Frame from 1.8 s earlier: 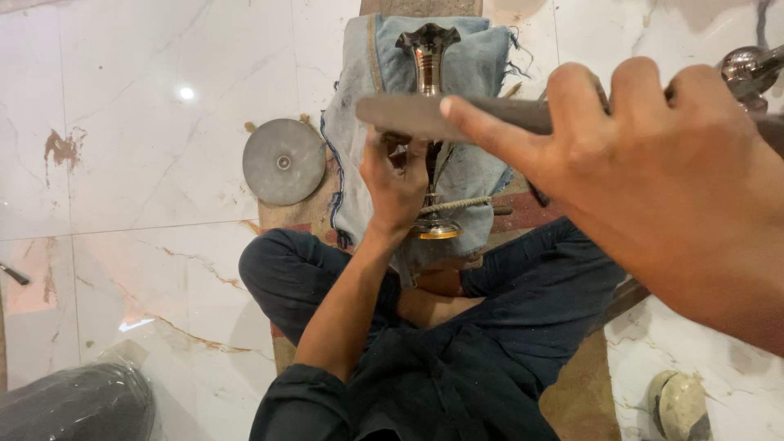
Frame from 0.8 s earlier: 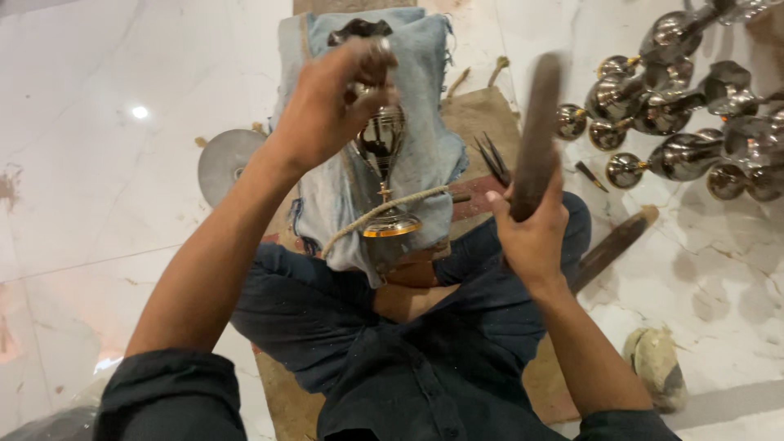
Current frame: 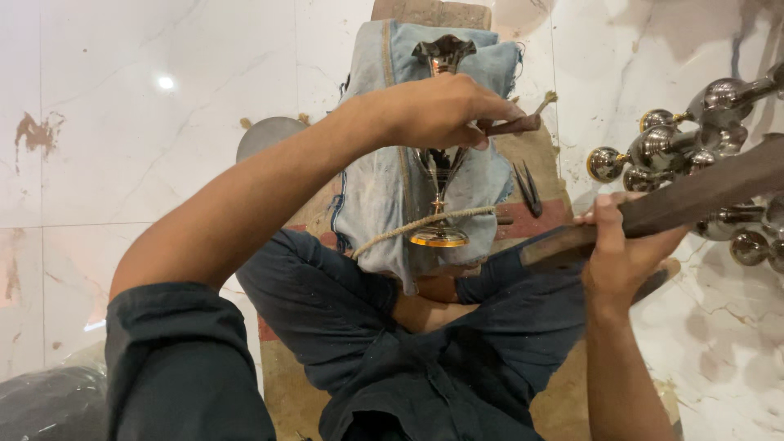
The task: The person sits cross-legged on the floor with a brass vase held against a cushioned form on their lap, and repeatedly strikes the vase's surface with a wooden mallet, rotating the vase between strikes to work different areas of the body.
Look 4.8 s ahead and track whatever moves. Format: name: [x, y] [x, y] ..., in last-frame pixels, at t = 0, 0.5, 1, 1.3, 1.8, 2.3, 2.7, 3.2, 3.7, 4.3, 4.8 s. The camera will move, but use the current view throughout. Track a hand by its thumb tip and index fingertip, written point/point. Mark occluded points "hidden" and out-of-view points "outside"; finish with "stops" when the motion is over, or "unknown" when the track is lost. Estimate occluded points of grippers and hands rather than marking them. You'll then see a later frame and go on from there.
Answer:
dark wooden mallet stick: [668, 208] [609, 161] [562, 71] [581, 94] [629, 142] [527, 91] [602, 81] [622, 141] [660, 217] [568, 295] [530, 287]
small metal chisel: [505, 126] [490, 114] [417, 108] [418, 122] [405, 121] [408, 130] [427, 107] [483, 106] [502, 126] [255, 234] [273, 232]
left hand: [482, 145]/[520, 112] [476, 142]/[507, 104] [444, 126]/[429, 107] [444, 130]/[428, 122] [434, 127]/[409, 108] [436, 123]/[416, 120] [450, 118]/[437, 100] [476, 131]/[485, 100] [483, 148]/[508, 121] [282, 225]/[268, 221] [305, 224]/[290, 218]
right hand: [590, 200]/[631, 192] [585, 183]/[652, 125] [624, 89]/[502, 30] [600, 112]/[468, 54] [618, 148]/[552, 91] [581, 93]/[467, 39] [630, 84]/[548, 5] [614, 172]/[653, 96] [590, 201]/[635, 184] [544, 312]/[581, 273] [524, 310]/[541, 268]

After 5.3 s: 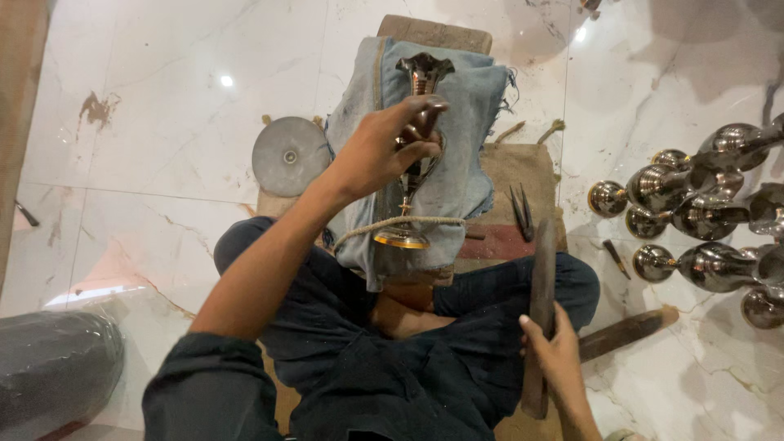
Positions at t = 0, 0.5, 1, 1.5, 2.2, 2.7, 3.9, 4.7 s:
dark wooden mallet stick: [540, 312] [594, 208] [575, 199] [506, 163] [551, 175] [508, 157] [578, 273] [615, 235]
small metal chisel: [425, 121] [452, 140] [450, 145] [398, 136] [388, 143] [388, 165] [467, 179] [459, 145]
left hand: [435, 149]/[440, 102] [441, 163]/[468, 127] [438, 165]/[463, 134] [418, 153]/[413, 130] [412, 148]/[395, 129] [407, 152]/[398, 136] [449, 191]/[480, 174] [442, 164]/[477, 132]
right hand: [523, 318]/[540, 298] [550, 233]/[627, 193] [549, 229]/[596, 171] [523, 205]/[482, 109] [559, 192]/[489, 124] [519, 156]/[424, 123] [517, 266]/[574, 260] [560, 228]/[668, 207]

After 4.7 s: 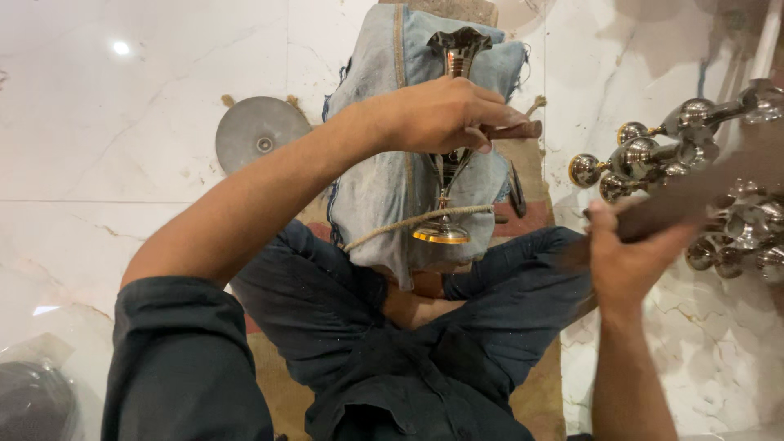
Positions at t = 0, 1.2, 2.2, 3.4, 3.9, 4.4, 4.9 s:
dark wooden mallet stick: [662, 214] [518, 153] [577, 135] [619, 224] [573, 223] [643, 206] [631, 151]
small metal chisel: [506, 131] hidden [424, 153] [507, 153] [521, 42] [527, 114] [517, 102]
left hand: [485, 152]/[529, 117] [427, 142]/[426, 138] [441, 135]/[434, 121] [490, 165]/[515, 147] [514, 77]/[539, 23] [496, 131]/[538, 99] [498, 130]/[522, 91]
right hand: [600, 210]/[720, 187] [543, 173]/[439, 110] [622, 132]/[542, 96] [542, 231]/[600, 204] [520, 236]/[574, 204] [584, 199]/[651, 173] [606, 185]/[658, 116]

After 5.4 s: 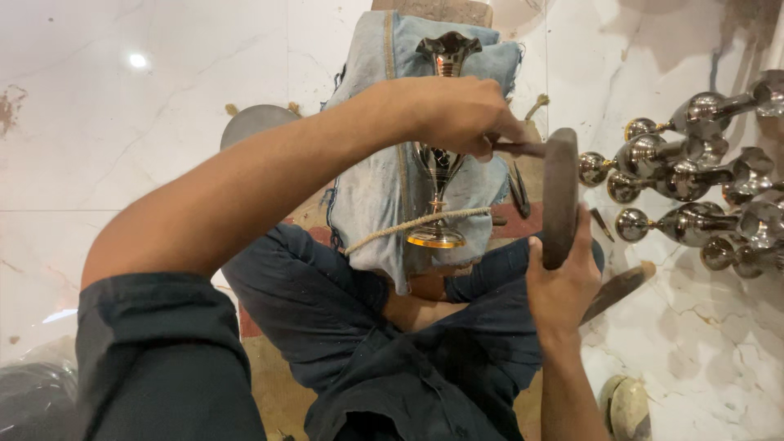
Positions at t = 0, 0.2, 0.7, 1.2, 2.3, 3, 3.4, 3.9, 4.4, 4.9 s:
dark wooden mallet stick: [560, 214] [568, 218] [633, 131] [693, 56] [660, 130] [450, 59] [553, 167] [495, 245] [553, 187] [662, 76]
small metal chisel: [512, 148] [513, 96] [501, 109] [452, 86] [483, 107] [400, 113] [330, 172] [414, 189] [439, 88] [461, 93]
left hand: [480, 156]/[510, 147] [492, 127]/[533, 73] [484, 135]/[521, 91] [465, 114]/[456, 77] [471, 135]/[497, 95] [431, 117]/[413, 109] [351, 169]/[327, 154] [434, 189]/[412, 172] [458, 115]/[448, 63] [469, 125]/[470, 78]
right hand: [538, 238]/[602, 214] [526, 240]/[583, 202] [593, 158]/[678, 88] [615, 82]/outside [612, 164]/[642, 98] [547, 75]/[417, 11] [552, 202]/[565, 127] [455, 272]/[484, 232] [543, 214]/[560, 147] [630, 136]/[614, 57]

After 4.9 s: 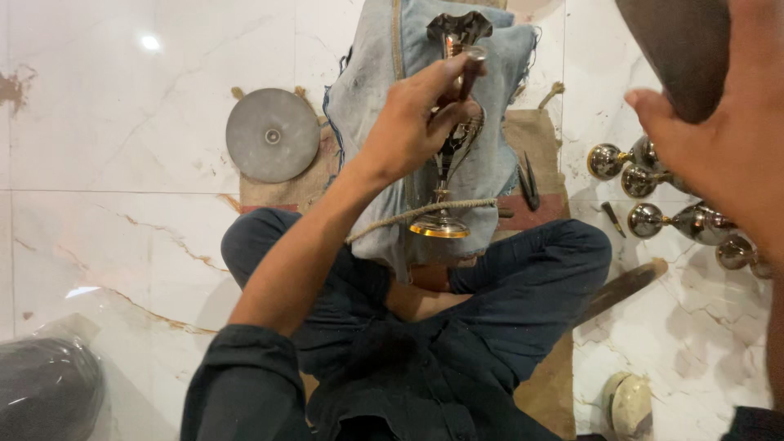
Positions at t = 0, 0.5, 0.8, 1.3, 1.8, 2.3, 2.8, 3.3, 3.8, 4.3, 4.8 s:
dark wooden mallet stick: [686, 61] [674, 192] [608, 188] [655, 126] [600, 78] [529, 64] [698, 112] [689, 209] [586, 172] [638, 93] [488, 80]
small metal chisel: [469, 77] [514, 120] [502, 80] [507, 92] [451, 83] [428, 109] [483, 100] [510, 132] [479, 85] [467, 93] [415, 116]
left hand: [477, 111]/[480, 61] [493, 140]/[532, 111] [493, 106]/[520, 45] [487, 116]/[526, 69] [465, 105]/[455, 57] [455, 116]/[436, 97] [479, 129]/[496, 81] [486, 149]/[529, 117] [477, 118]/[493, 61] [470, 119]/[474, 72] [442, 123]/[427, 107]
right hand: [647, 125]/[635, 40] [597, 204]/[661, 168] [569, 217]/[623, 174] [617, 152]/[699, 95] [631, 101]/outside [574, 80]/[507, 9] [655, 147]/[761, 82] [594, 218]/[646, 179] [595, 205]/[601, 151] [646, 148]/[654, 81] [545, 104]/[452, 24]

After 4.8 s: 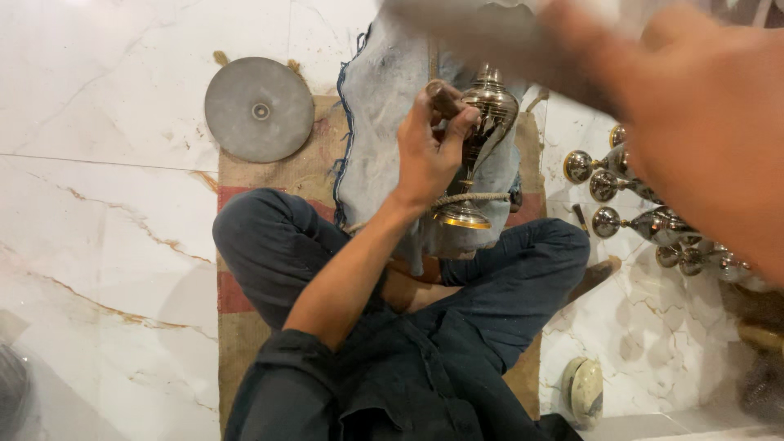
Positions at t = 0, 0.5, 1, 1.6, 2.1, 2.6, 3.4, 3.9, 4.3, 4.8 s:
dark wooden mallet stick: [576, 71] [565, 104] [624, 115] [669, 126] [609, 213] [575, 195] [629, 76] [550, 126] [607, 126] [550, 249]
small metal chisel: [446, 103] [435, 143] [444, 141] [509, 99] [538, 150] [481, 82] [462, 94] [432, 148] [449, 86] [525, 158]
left hand: [474, 114]/[460, 95] [460, 120]/[440, 104] [470, 125]/[452, 109] [509, 126]/[518, 93] [511, 162]/[556, 148] [495, 113]/[494, 58] [482, 113]/[470, 74] [456, 125]/[439, 113] [474, 106]/[465, 69] [499, 162]/[539, 147]
right hand: [619, 102]/[564, 8] [613, 99]/[485, 69] [637, 127]/[517, 78] [679, 174]/[699, 81] [591, 217]/[654, 199] [574, 218]/[606, 159] [648, 79]/[597, 7] [529, 111]/[413, 33] [592, 175]/[643, 93] [541, 256]/[557, 232]

